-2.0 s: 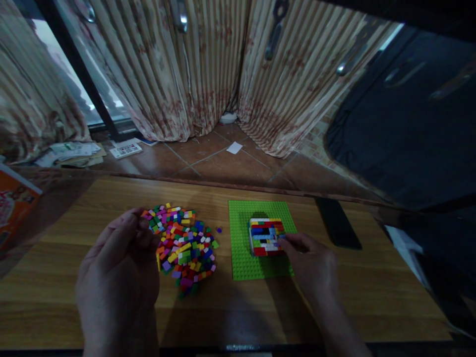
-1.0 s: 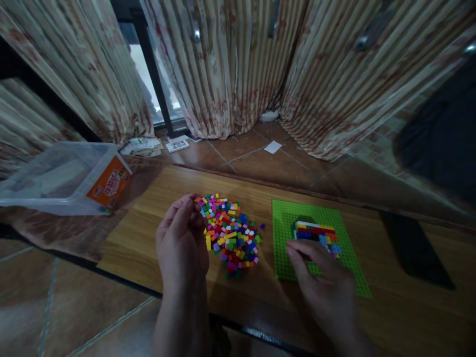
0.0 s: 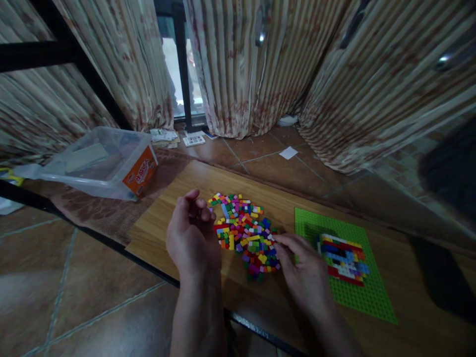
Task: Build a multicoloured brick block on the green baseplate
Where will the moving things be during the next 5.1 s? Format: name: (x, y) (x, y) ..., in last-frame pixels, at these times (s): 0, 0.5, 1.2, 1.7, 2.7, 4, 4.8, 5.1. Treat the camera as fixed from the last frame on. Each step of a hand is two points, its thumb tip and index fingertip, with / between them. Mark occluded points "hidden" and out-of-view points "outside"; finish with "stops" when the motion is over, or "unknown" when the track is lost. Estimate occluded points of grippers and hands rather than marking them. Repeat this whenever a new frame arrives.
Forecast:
small white brick: (271, 237) (271, 236) (274, 239) (294, 243) (334, 247) (333, 250) hidden hidden
left hand: (185, 194)/(196, 196) (189, 193)/(196, 195) (203, 194)/(210, 195) (207, 195)/(213, 194) (226, 197)/(228, 193) (231, 198)/(233, 194) (237, 198)/(233, 196) (237, 198)/(235, 196)
right hand: (280, 245)/(272, 240) (277, 237)/(269, 237) (285, 241)/(274, 236) (301, 246)/(296, 242) (342, 250)/(331, 248) (358, 259)/(335, 250) (390, 265)/(375, 248) (318, 256)/(308, 244)

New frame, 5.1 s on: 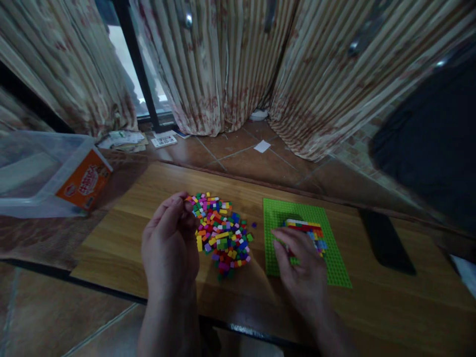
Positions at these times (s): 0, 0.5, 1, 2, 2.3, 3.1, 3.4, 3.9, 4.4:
small pale brick: hidden (233, 230) (244, 230) (294, 232) (295, 232) (295, 233) hidden hidden hidden
right hand: (279, 244)/(270, 233) (243, 236)/(229, 228) (250, 234)/(241, 231) (299, 235)/(294, 233) (299, 233)/(294, 232) (297, 232)/(296, 224) (298, 231)/(296, 224) (295, 234)/(291, 229) (246, 246)/(239, 241)

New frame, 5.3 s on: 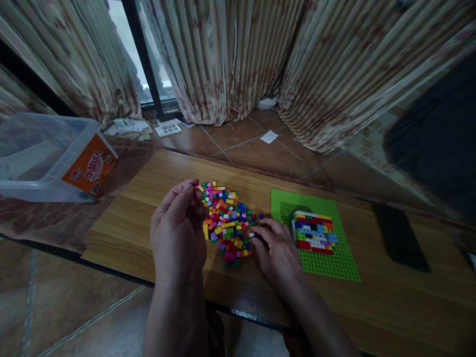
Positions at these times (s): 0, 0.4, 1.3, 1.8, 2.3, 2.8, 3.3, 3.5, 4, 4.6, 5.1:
small white brick: (251, 235) (249, 234) (246, 234) (246, 231) (245, 236) (273, 230) (302, 225) (303, 224) (303, 223) (301, 224) hidden
left hand: (197, 187)/(197, 184) (198, 186)/(198, 183) (200, 186)/(200, 183) (200, 186)/(199, 183) (201, 185)/(200, 184) (200, 183)/(199, 185) (207, 185)/(207, 183) stops
right hand: (256, 238)/(249, 232) (254, 237)/(250, 234) (250, 239)/(245, 230) (251, 233)/(245, 231) (249, 236)/(245, 237) (277, 232)/(273, 233) (308, 227)/(301, 226) (308, 226)/(301, 225) (306, 225)/(301, 225) (304, 224)/(300, 227) (299, 236)/(298, 225)

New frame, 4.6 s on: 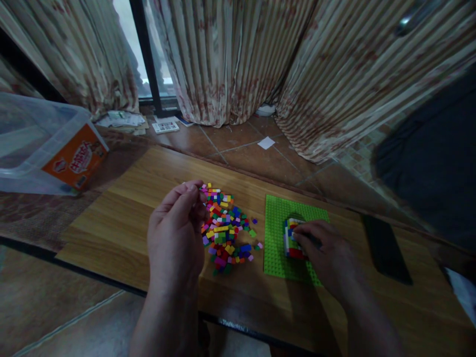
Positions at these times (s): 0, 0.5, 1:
right hand: (297, 232)/(293, 235) (292, 245)/(291, 233) (282, 253)/(290, 232)

